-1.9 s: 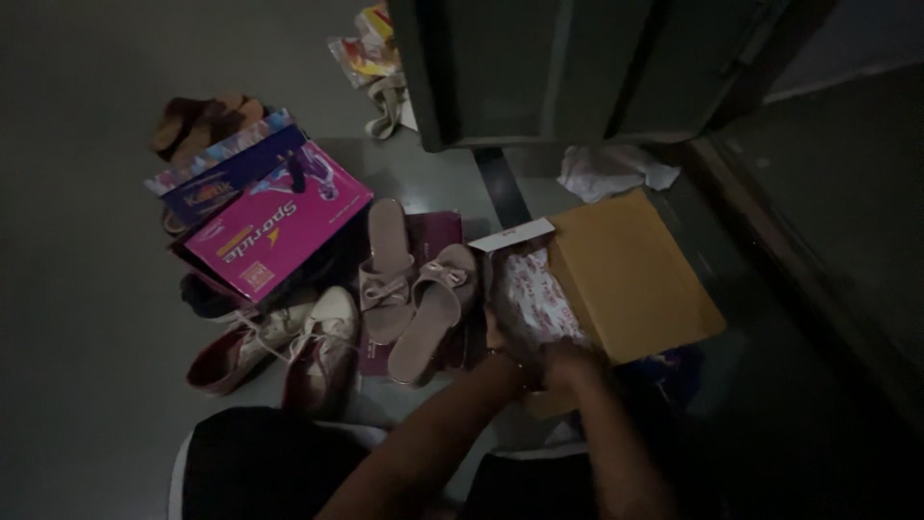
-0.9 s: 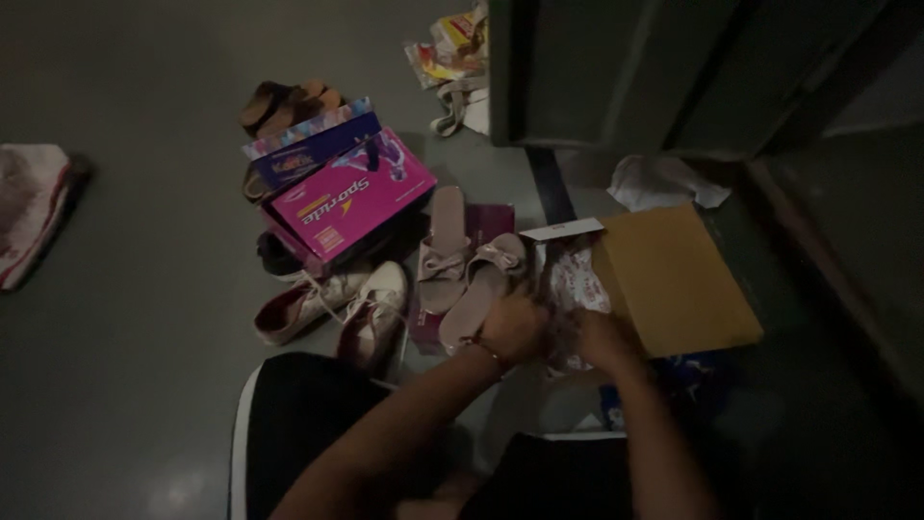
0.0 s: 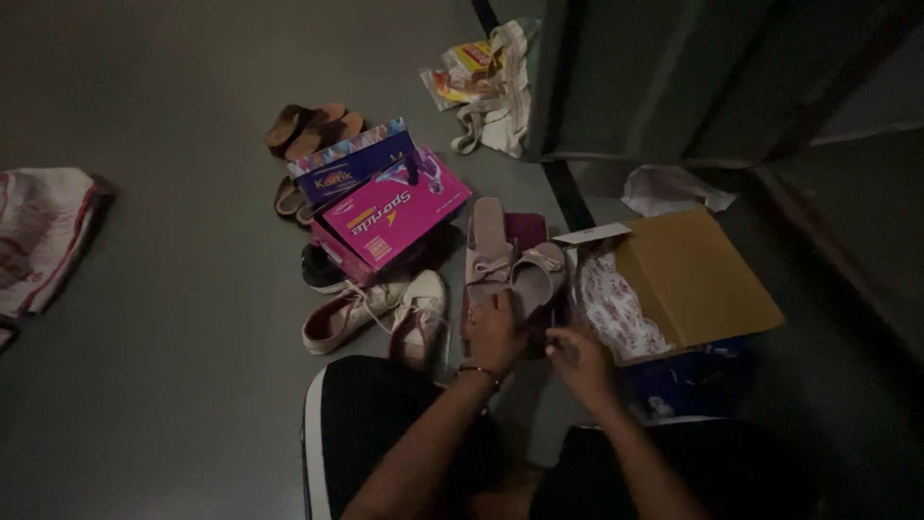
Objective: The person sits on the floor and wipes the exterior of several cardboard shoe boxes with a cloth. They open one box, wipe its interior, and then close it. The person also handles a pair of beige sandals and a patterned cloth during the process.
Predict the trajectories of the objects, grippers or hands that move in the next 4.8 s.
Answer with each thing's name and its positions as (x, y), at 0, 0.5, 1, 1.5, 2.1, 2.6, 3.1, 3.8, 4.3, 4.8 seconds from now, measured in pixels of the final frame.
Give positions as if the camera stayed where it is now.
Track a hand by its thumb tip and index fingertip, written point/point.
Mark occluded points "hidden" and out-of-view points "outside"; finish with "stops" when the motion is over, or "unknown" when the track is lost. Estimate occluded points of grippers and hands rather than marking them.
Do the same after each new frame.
beige sandal with bow: (525, 289) (539, 265) (595, 275) (613, 286) (636, 305) (610, 299) (620, 298) (618, 300) (608, 295) (624, 292)
left hand: (536, 324)/(510, 296) (528, 310)/(505, 276) (509, 269)/(521, 233) (552, 249)/(579, 229) (604, 390)/(615, 355) (613, 396)/(617, 381) (603, 398)/(624, 378) (613, 394)/(627, 368) (565, 351)/(577, 314) (493, 278)/(491, 253)
right hand: (549, 347)/(550, 331) (567, 285)/(578, 267) (679, 214)/(614, 244) (662, 277)/(626, 280) (671, 300)/(667, 314) (621, 305)/(622, 309) (636, 317)/(651, 309) (648, 333)/(642, 329) (635, 330)/(628, 317) (629, 340)/(632, 328)

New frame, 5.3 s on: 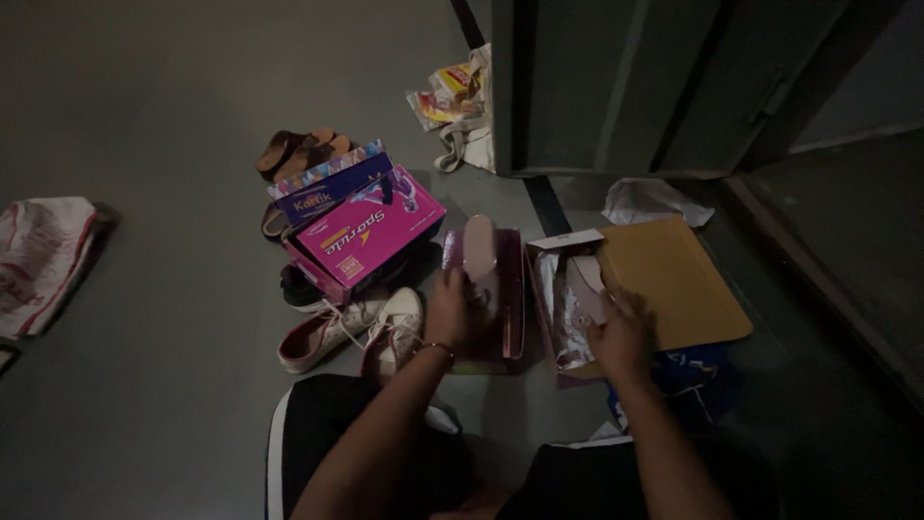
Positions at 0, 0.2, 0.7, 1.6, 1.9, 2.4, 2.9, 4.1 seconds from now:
beige sandal with bow: (479, 270) (528, 272) (590, 288) (596, 268) (604, 292) (614, 283) (591, 274) (560, 298)
left hand: (478, 294)/(465, 271) (500, 303)/(501, 266) (527, 299)/(542, 276) (563, 269)/(575, 277) (560, 257)/(576, 266) (564, 309)/(558, 301) (564, 352)/(568, 317) (545, 324)/(536, 297)
right hand: (591, 326)/(606, 293) (590, 316)/(606, 282) (705, 286)/(655, 276) (653, 287)/(631, 282) (644, 299)/(619, 304) (632, 314)/(649, 318) (604, 296)/(610, 310) (552, 358)/(573, 320)

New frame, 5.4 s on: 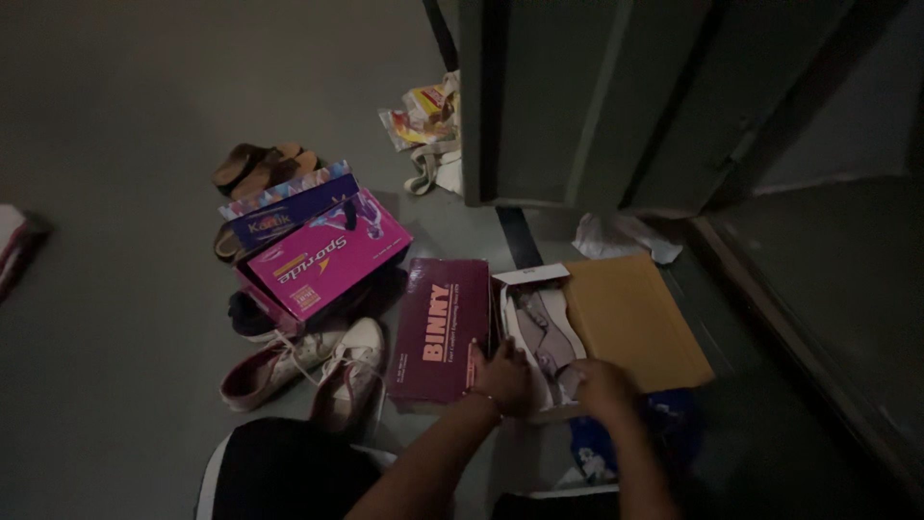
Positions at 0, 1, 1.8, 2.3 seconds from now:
beige sandal with bow: (531, 347) (529, 325) (529, 325) hidden
light pink shoe box with brown-lined lid: (559, 341) (560, 336) (569, 330) (547, 315)
left hand: (530, 397)/(522, 364) (546, 409)/(531, 356) (519, 405)/(534, 362) (519, 413)/(533, 379)
right hand: (582, 388)/(571, 367) (559, 368)/(580, 348) (672, 323)/(695, 322) (521, 369)/(522, 336)

